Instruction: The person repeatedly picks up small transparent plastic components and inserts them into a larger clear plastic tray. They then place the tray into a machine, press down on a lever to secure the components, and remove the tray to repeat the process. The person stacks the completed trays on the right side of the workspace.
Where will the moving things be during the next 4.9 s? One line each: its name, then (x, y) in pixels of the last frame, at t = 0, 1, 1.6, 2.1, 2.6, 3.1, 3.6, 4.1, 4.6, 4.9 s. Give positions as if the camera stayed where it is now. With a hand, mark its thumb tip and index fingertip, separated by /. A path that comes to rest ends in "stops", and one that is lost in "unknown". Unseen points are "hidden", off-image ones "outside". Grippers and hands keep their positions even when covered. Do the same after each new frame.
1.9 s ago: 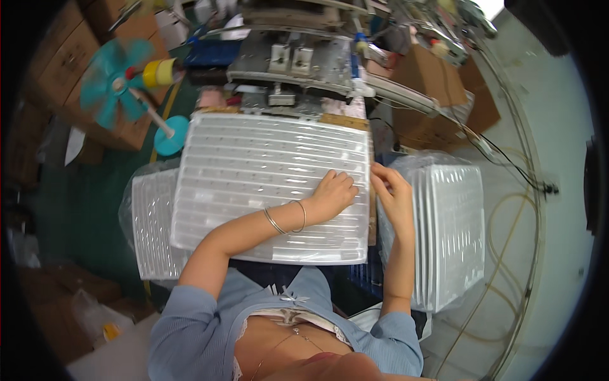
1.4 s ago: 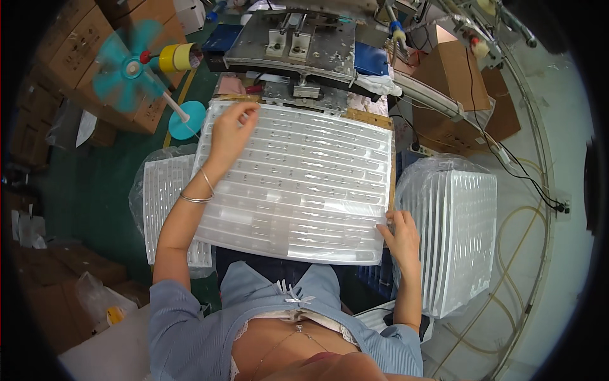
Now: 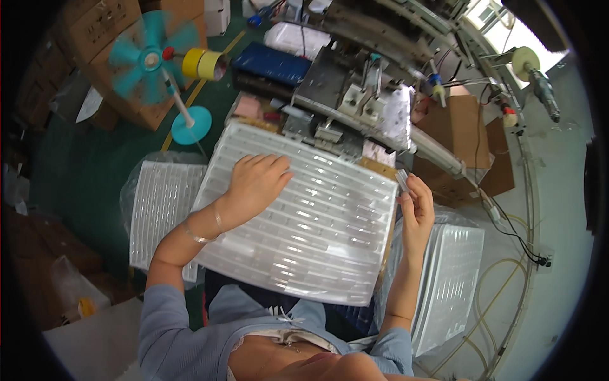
small clear plastic cap: (285, 172) (187, 173) (207, 202) hidden hidden hidden hidden hidden hidden hidden
small clear plastic cap: (402, 180) (368, 74) hidden hidden (368, 66) (203, 154) (217, 194) (238, 196) hidden hidden
small clear plastic cap: hidden hidden (293, 218) (368, 160) (403, 109) (382, 79) hidden hidden hidden (376, 71)
small clear plastic cap: hidden hidden hidden hidden hidden hidden hidden (280, 258) (342, 238) (394, 205)
left hand: (291, 178)/(287, 169) (176, 168)/(189, 166) (203, 193)/(208, 181) (295, 149)/(298, 132) (367, 95)/(366, 77) (224, 151)/(225, 135) (220, 201)/(219, 187) (232, 212)/(235, 206) (262, 231)/(271, 224) (231, 223)/(244, 214)
right hand: (402, 193)/(407, 180) (353, 152)/(365, 133) (291, 230)/(289, 211) (368, 171)/(369, 156) (392, 119)/(400, 107) (375, 89)/(385, 76) (289, 261)/(276, 250) (287, 264)/(278, 254) (334, 238)/(333, 226) (388, 210)/(390, 203)

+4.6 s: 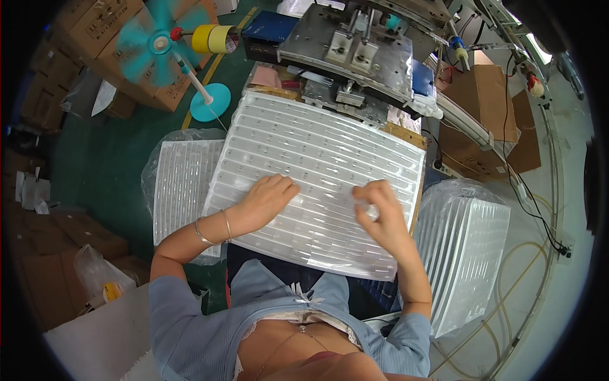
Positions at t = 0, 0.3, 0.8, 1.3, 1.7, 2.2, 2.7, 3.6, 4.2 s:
small clear plastic cap: hidden (393, 32) (389, 27) (218, 103) (253, 180) (255, 170) hidden hidden hidden
small clear plastic cap: (366, 208) (420, 173) (436, 86) (399, 33) hidden hidden hidden (270, 119) (279, 192)
small clear plastic cap: hidden hidden hidden hidden hidden hidden (311, 224) (394, 43) (395, 35)
left hand: (283, 201)/(292, 194) (251, 195)/(264, 185) (399, 62)/(401, 45) (209, 99)/(219, 96) (249, 182)/(256, 177) (252, 176)/(260, 165) (315, 107)/(321, 89) (278, 128)/(278, 111) (270, 197)/(272, 184)
right hand: (358, 207)/(357, 194) (414, 179)/(416, 171) (431, 91)/(439, 81) (394, 40)/(399, 33) (334, 225)/(329, 204) (315, 258)/(305, 243) (314, 231)/(312, 215) (389, 44)/(395, 39) (422, 101)/(437, 82)

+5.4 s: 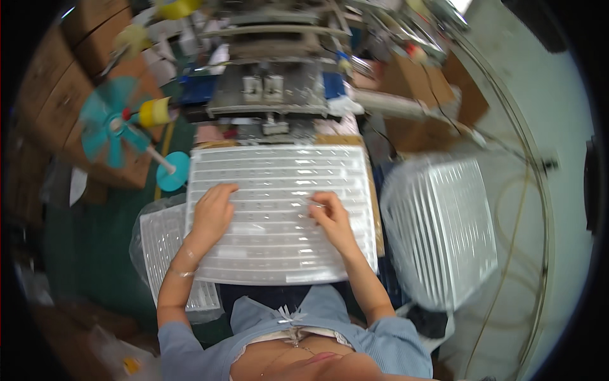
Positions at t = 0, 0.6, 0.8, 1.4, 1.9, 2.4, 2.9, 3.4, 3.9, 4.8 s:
small clear plastic cap: hidden (277, 59) (256, 90) (202, 196) (239, 225) (249, 226) (248, 230) (247, 233) (250, 235) (255, 238)
small clear plastic cap: (315, 203) (327, 99) (290, 66) hidden hidden hidden hidden hidden hidden hidden
left hand: (225, 203)/(233, 188) (288, 77)/(279, 64) (263, 96)/(260, 84) (192, 191)/(203, 183) (237, 226)/(236, 212) (248, 232)/(248, 218) (247, 237)/(246, 223) (246, 239)/(245, 225) unknown
right hand: (310, 208)/(309, 197) (322, 106)/(326, 95) (293, 73)/(296, 67) (412, 166)/(410, 162) (373, 264)/(374, 262) (382, 262)/(381, 259) (379, 255)/(385, 244) (380, 261)/(383, 249) (377, 261)/(380, 253) (376, 269)/(380, 266)

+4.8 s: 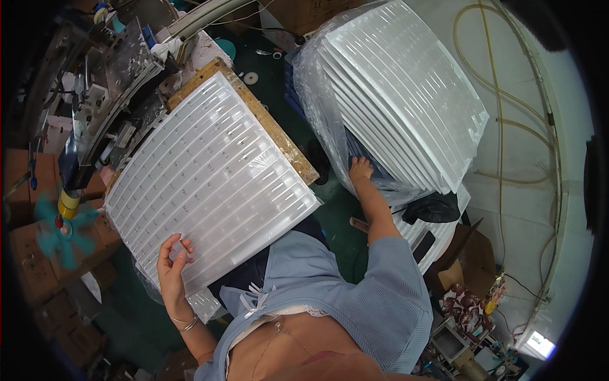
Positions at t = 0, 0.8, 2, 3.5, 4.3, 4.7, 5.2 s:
small clear plastic cap: (179, 247) (166, 245) (181, 220) hidden hidden hidden hidden
small clear plastic cap: hidden hidden (236, 162) (290, 89) hidden hidden hidden
left hand: (183, 252)/(178, 235) (174, 251)/(166, 235) (182, 235)/(178, 220) (180, 240)/(175, 230) (136, 246)/(130, 239) (126, 212)/(122, 204) (102, 81)/(88, 75)
right hand: (351, 167)/(354, 160) (357, 171)/(359, 164) (236, 172)/(228, 157) (268, 97)/(269, 82) (368, 149)/(369, 144) (365, 149)/(367, 147) (368, 132)/(373, 125)

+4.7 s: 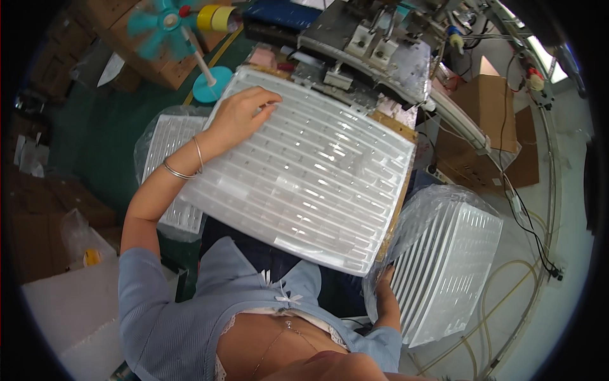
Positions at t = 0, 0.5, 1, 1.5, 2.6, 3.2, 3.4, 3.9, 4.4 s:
small clear plastic cap: hidden (387, 20) (297, 128) (266, 188) (250, 189) (259, 180) (262, 185) (248, 147) hidden
small clear plastic cap: hidden (412, 272) (422, 68) (392, 21) (400, 27) hidden hidden hidden (373, 10)
small clear plastic cap: hidden hidden hidden hidden hidden hidden (353, 135) (373, 129) (419, 85)
left hand: (271, 109)/(278, 101) (395, 50)/(395, 30) (299, 135)/(299, 116) (270, 200)/(270, 183) (257, 195)/(256, 189) (265, 183)/(269, 184) (261, 173)/(269, 180) (250, 157)/(253, 148) (385, 49)/(378, 23)
right hand: (377, 268)/(379, 268) (405, 266)/(411, 266) (419, 83)/(429, 71) (392, 31)/(397, 20) (398, 30)/(406, 38) (353, 156)/(347, 141) (353, 140)/(348, 125) (362, 132)/(365, 122) (417, 96)/(424, 87)

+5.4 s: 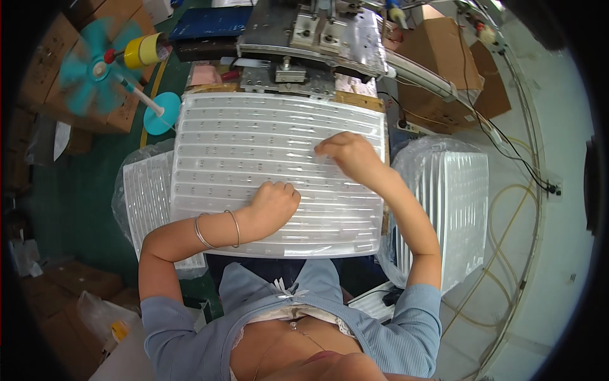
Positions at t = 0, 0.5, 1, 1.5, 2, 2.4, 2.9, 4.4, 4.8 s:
small clear plastic cap: (254, 91) (233, 147) (225, 143) (216, 139) (208, 134) (238, 171) hidden hidden hidden
small clear plastic cap: hidden hidden hidden outside (224, 134) (252, 171) hidden hidden hidden
small clear plastic cap: (321, 154) (333, 136) (354, 101) (363, 34) (328, 8) hidden hidden hidden hidden
small clear plastic cap: hidden hidden hidden hidden hidden hidden (297, 194) (329, 176) (399, 147)
left hand: (285, 205)/(284, 202) (239, 135)/(249, 135) (226, 108)/(232, 86) (308, 24)/(321, 16) (215, 132)/(223, 121) (247, 181)/(247, 158) (223, 226)/(228, 219) (171, 209)/(173, 203) (199, 226)/(206, 209)
right hand: (331, 155)/(318, 145) (329, 142)/(332, 129) (355, 106)/(354, 93) (360, 43)/(368, 31) (331, 9)/outside (309, 190)/(300, 180) (312, 197)/(298, 192) (324, 178)/(321, 161) (396, 160)/(405, 139)

